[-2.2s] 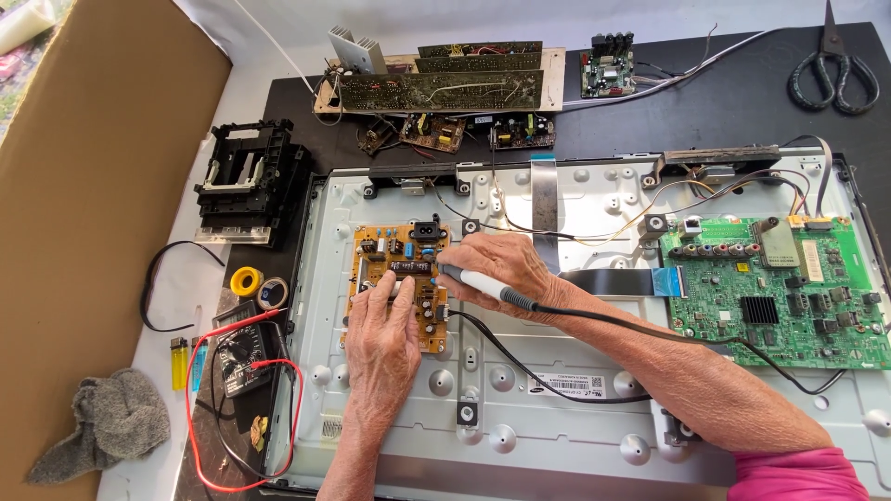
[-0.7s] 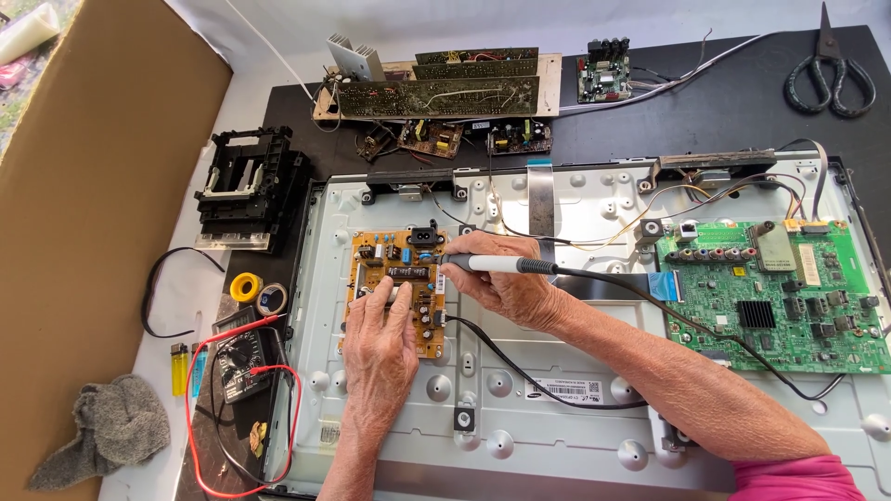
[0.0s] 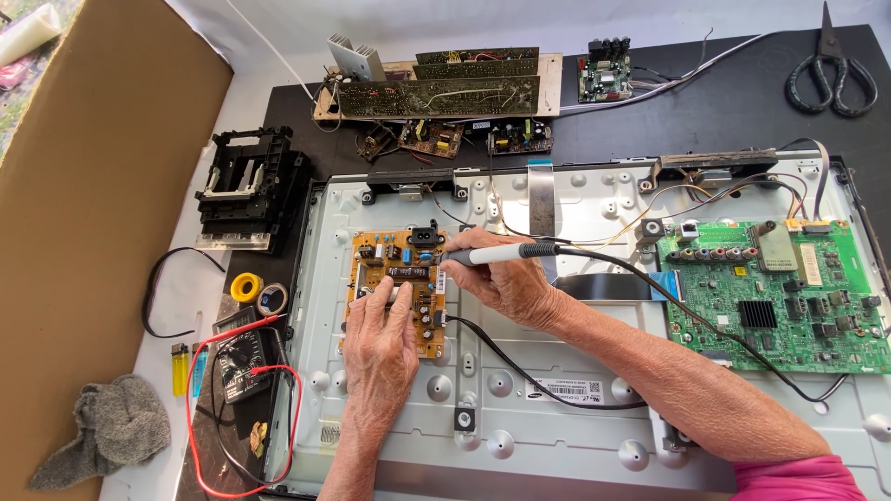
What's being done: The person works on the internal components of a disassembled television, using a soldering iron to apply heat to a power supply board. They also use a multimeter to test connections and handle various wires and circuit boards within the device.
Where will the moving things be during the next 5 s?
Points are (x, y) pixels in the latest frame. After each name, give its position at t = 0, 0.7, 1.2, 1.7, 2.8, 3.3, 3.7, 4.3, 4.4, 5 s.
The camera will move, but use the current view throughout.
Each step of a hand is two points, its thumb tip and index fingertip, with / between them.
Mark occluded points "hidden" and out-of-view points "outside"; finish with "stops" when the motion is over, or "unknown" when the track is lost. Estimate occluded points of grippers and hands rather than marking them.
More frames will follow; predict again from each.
grey and white soldering iron: (491, 255) (494, 259) (495, 257) (496, 259) (502, 245) (507, 242) (504, 249) (508, 242) (509, 240) (508, 247)
right hand: (447, 264)/(449, 249) (450, 261)/(456, 251) (451, 260)/(457, 252) (453, 259)/(460, 252) (461, 249)/(466, 244) stops

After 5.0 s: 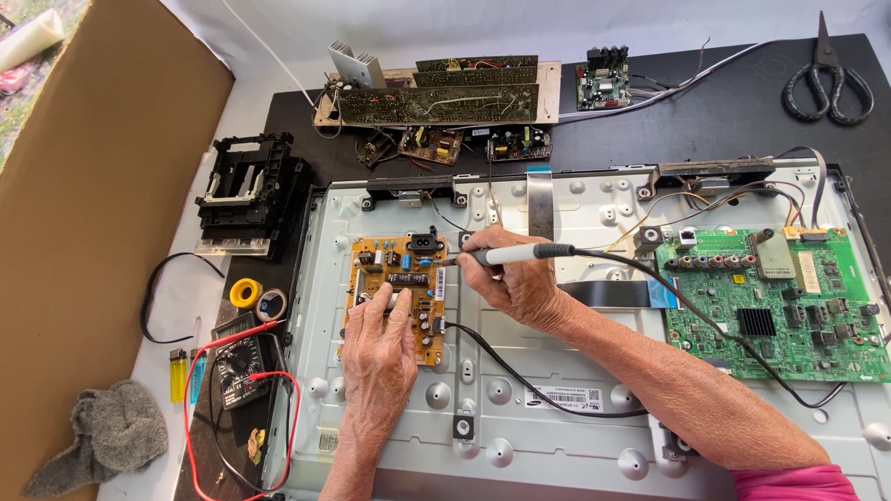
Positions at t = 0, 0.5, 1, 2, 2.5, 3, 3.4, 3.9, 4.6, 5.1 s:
grey and white soldering iron: (507, 255) (499, 270) (499, 271) (504, 260) (503, 266) (499, 265) (498, 274) (495, 273) (489, 284) (484, 290)
right hand: (463, 255)/(470, 251) (457, 265)/(462, 258) (455, 266)/(463, 257) (463, 259)/(471, 251) (457, 263)/(466, 256) (457, 264)/(466, 253) (454, 270)/(459, 260) (451, 271)/(458, 261) (445, 280)/(449, 266) (439, 286)/(444, 270)

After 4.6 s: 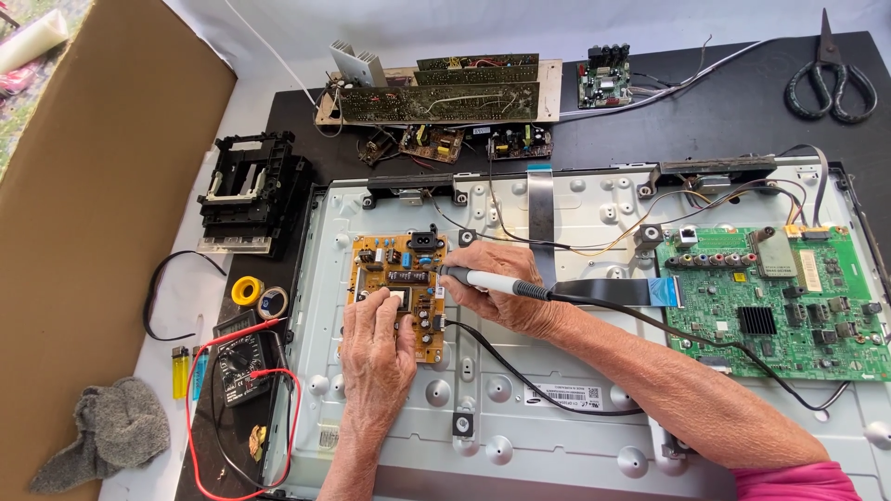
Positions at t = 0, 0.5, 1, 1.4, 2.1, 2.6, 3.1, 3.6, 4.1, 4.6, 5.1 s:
grey and white soldering iron: (489, 281) (484, 287) (493, 268) (498, 259) (498, 258) (505, 254) (504, 257) (507, 250) stops
right hand: (444, 277)/(448, 263) (439, 283)/(444, 267) (447, 273)/(451, 258) (449, 268)/(452, 254) (453, 262)/(455, 255) (460, 260)/(461, 260) (459, 263)/(460, 267) stops

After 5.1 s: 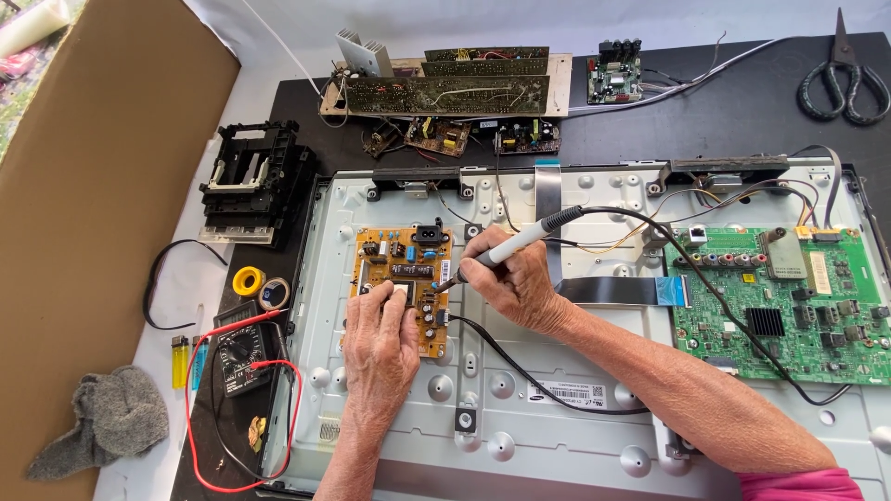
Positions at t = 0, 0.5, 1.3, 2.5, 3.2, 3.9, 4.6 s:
left hand: (410, 308)/(402, 290) (409, 308)/(403, 290) (409, 308)/(402, 291) (410, 307)/(402, 294) (408, 307)/(402, 295) (409, 307)/(402, 295) (436, 335)/(433, 320)

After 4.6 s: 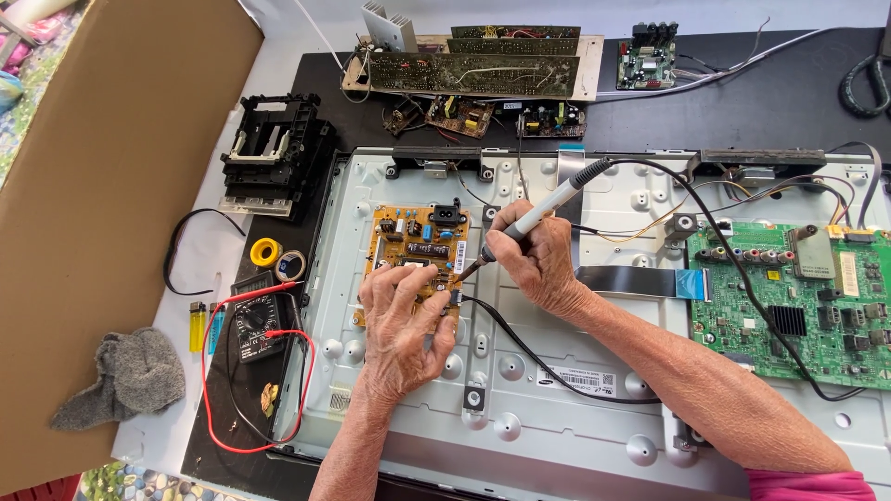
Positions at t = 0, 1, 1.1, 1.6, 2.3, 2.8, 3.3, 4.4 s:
left hand: (451, 314)/(448, 299) (419, 306)/(435, 287) (414, 302)/(428, 288) (413, 299)/(425, 293) (452, 316)/(453, 304) (451, 313)/(452, 303) (449, 314)/(453, 303) (412, 297)/(427, 293)

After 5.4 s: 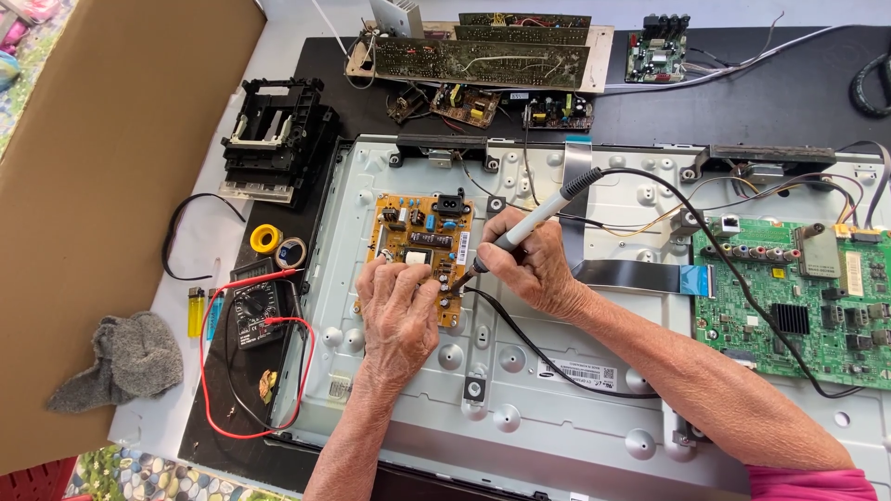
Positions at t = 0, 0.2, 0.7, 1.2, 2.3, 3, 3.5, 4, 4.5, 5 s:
grey and white soldering iron: (528, 224) (530, 222) (529, 225) (529, 222) (531, 221) (545, 209) (546, 207) stops
left hand: (425, 286)/(435, 290) (425, 285)/(434, 290) (426, 285)/(433, 292) (432, 290)/(441, 296) (415, 283)/(413, 306) (437, 292)/(441, 286) (453, 297)/(453, 284) (457, 294)/(456, 286) stops
right hand: (479, 239)/(484, 244) (481, 239)/(487, 245) (481, 243)/(485, 250) (482, 241)/(485, 249) (482, 240)/(485, 244) (495, 226)/(500, 234) stops

